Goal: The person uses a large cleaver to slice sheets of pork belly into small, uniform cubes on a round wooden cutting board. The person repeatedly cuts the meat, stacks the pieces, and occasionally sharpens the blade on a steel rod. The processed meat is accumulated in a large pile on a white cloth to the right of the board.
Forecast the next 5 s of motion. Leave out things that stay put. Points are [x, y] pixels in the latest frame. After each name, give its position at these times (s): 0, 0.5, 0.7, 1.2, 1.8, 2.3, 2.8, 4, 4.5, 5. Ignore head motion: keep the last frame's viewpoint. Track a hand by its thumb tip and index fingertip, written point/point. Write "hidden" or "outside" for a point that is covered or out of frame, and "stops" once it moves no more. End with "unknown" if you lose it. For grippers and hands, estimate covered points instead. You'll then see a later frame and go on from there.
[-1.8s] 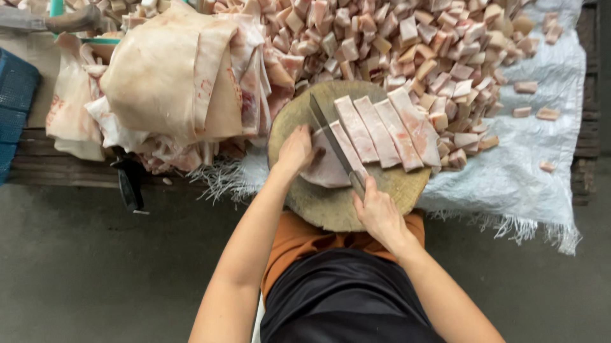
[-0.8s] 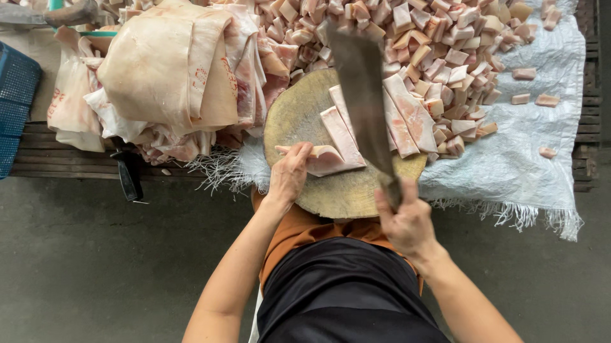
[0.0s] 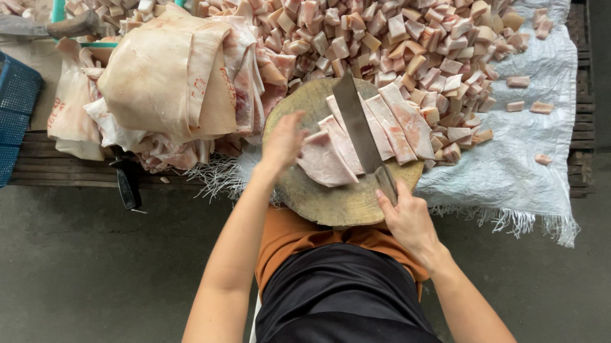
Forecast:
large steel cleaver: [363, 133] [328, 150] [325, 142] [325, 115] [336, 158] [334, 156] [341, 161] [336, 167] [397, 159] [393, 154]
rounded pork belly end piece: [323, 160] [321, 164] [323, 163] [320, 163] [314, 171] [306, 159] [312, 165] [263, 151] [355, 136] [355, 131]
short pork belly strip: [342, 143] [342, 143] [342, 143] [342, 143] [342, 143] [342, 143] [342, 143] [286, 151] hidden hidden
tapered red-streaked pork strip: [408, 120] [408, 120] [408, 120] [408, 120] [408, 120] [408, 120] [408, 120] [298, 145] [302, 136] [302, 136]
pale pork belly strip: [346, 122] [346, 122] [346, 122] [346, 122] [346, 122] [346, 122] [346, 122] [300, 136] [280, 152] [280, 152]
left hand: [306, 132]/[302, 109] [302, 142]/[297, 124] [318, 152]/[310, 136] [311, 154]/[305, 143] [296, 168]/[301, 152] [279, 147]/[273, 140] [297, 158]/[299, 154] [242, 131]/[258, 129] [351, 124]/[355, 113] [344, 139]/[337, 125]
right hand: [378, 191]/[389, 190] [344, 198]/[358, 183] [344, 188]/[357, 178] [348, 168]/[357, 168] [358, 210]/[371, 203] [359, 208]/[369, 202] [367, 212]/[374, 197] [360, 219]/[367, 204] [399, 208]/[409, 199] [394, 208]/[400, 202]

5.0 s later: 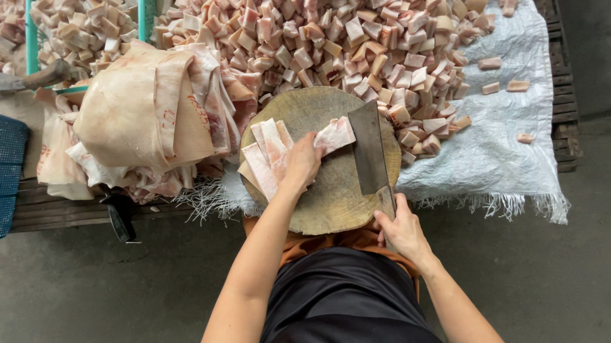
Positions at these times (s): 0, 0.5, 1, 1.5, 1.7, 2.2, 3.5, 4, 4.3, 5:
large steel cleaver: [371, 155] [352, 145] [378, 84] [350, 132] [366, 140] [392, 130] [362, 137] [339, 146] [346, 135] [375, 106]
rounded pork belly end piece: [333, 136] [340, 146] [341, 144] [329, 149] [324, 156] [355, 139] hidden hidden hidden hidden
short pork belly strip: hidden hidden hidden hidden hidden hidden [330, 157] [337, 151] [330, 154] [351, 133]
left hand: [323, 146]/[315, 133] [328, 151]/[321, 146] [327, 152]/[321, 148] [321, 152]/[316, 150] [314, 158]/[307, 155] [350, 147]/[343, 132] [322, 160]/[317, 161] [329, 152]/[322, 153] [325, 157]/[318, 154] [326, 144]/[334, 128]
right hand: [378, 210]/[385, 202] [367, 193]/[378, 172] [387, 166]/[396, 154] [366, 181]/[378, 174] [381, 181]/[380, 177] [395, 188]/[400, 187] [373, 187]/[384, 183] [352, 193]/[367, 185] [365, 186]/[372, 178] [383, 171]/[391, 163]

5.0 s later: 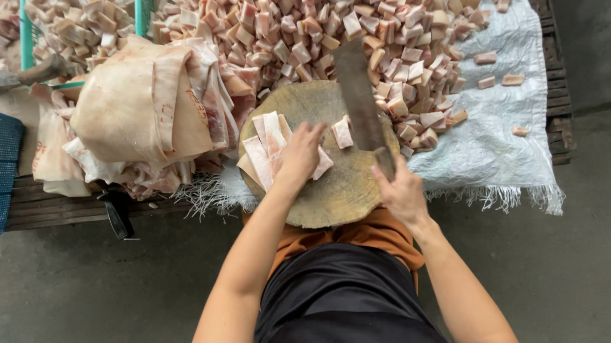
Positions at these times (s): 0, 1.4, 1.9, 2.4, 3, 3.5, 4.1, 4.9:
large steel cleaver: [363, 105] [349, 103] [348, 140] [330, 144] [352, 107] [330, 135] [437, 144] [374, 149]
left hand: [317, 144]/[325, 129] [307, 144]/[306, 122] [321, 154]/[316, 151] [316, 151]/[313, 147] [328, 156]/[323, 142] [323, 158]/[319, 144] [390, 129]/[385, 98] [317, 64]/[319, 64]
right hand: [373, 167]/[381, 159] [364, 170]/[372, 166] [364, 189]/[375, 179] [347, 191]/[360, 182] [364, 168]/[372, 161] [349, 180]/[357, 179] [421, 197]/[423, 205] [385, 198]/[396, 190]

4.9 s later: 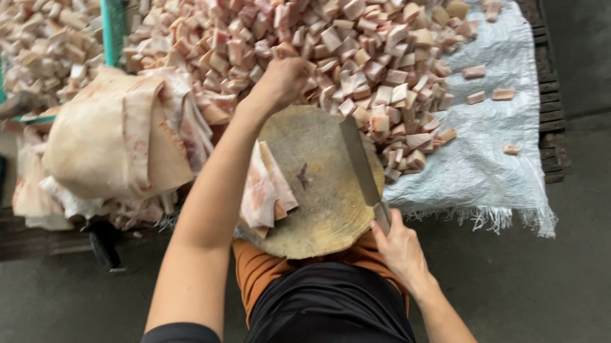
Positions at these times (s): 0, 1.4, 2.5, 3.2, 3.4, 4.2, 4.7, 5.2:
large steel cleaver: [363, 170] [379, 158] [341, 149] [340, 134] [355, 99] [329, 157] [321, 160] [312, 152]
tapered red-streaked pork strip: [261, 186] [303, 156] [306, 164] [315, 162] [318, 160] [315, 160] stops
left hand: [301, 78]/[303, 77] [281, 160]/[279, 156] [290, 164]/[286, 161] [303, 159]/[297, 159] [306, 161]/[298, 160] [311, 159]/[303, 160] [311, 161]/[306, 158] [307, 163]/[302, 161]
right hand: [374, 223]/[386, 213] [385, 216]/[393, 205] [355, 198]/[367, 192] [361, 195]/[371, 183] [357, 196]/[369, 187] [349, 203]/[362, 198] [339, 209]/[353, 201] [333, 210]/[347, 201]

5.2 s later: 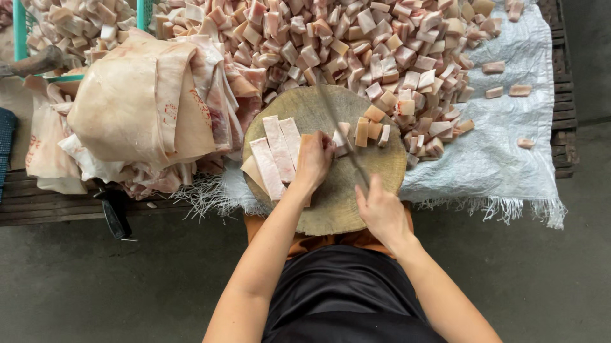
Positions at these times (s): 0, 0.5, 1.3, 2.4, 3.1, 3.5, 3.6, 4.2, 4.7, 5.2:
large steel cleaver: [342, 131] [376, 101] [423, 118] [397, 144] [391, 141] [358, 141] [368, 127] [377, 128] [371, 130] [358, 140]
long pork belly strip: [305, 157] [305, 157] [305, 157] [314, 160] [335, 150] [335, 152] [330, 145] [335, 147] [336, 141] [337, 149]
left hand: [333, 144]/[328, 142] [337, 149]/[333, 143] [371, 157]/[343, 116] [304, 184]/[291, 163] [308, 150]/[302, 145] [309, 151]/[303, 149] [309, 150]/[304, 147] [321, 146]/[317, 143] [327, 145]/[322, 142] [331, 143]/[326, 140]
right hand: [358, 189]/[372, 182] [385, 175]/[392, 169] [411, 182]/[416, 184] [401, 199]/[412, 193] [398, 193]/[409, 181] [374, 189]/[387, 181] [382, 184]/[392, 176] [392, 182]/[400, 179] [384, 190]/[394, 186] [374, 189]/[384, 188]

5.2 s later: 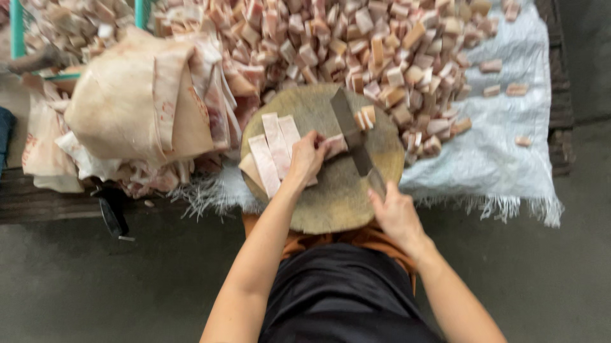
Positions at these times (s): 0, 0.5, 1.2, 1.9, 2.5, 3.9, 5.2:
large steel cleaver: [354, 138] [344, 141] [348, 157] [369, 153] [371, 148] [386, 94] [364, 118]
long pork belly strip: [294, 148] [294, 148] [294, 148] [311, 178] [324, 149] [316, 150] [327, 150]
left hand: [327, 141]/[323, 138] [331, 140]/[326, 138] [297, 133]/[287, 114] [301, 153]/[296, 138] [299, 143]/[300, 142] [304, 156]/[303, 149] [321, 150]/[320, 144]
right hand: [370, 187]/[380, 185] [360, 190]/[373, 186] [370, 205]/[379, 201] [377, 203]/[393, 199] [389, 198]/[400, 190] [393, 176]/[401, 170] [369, 191]/[380, 182]

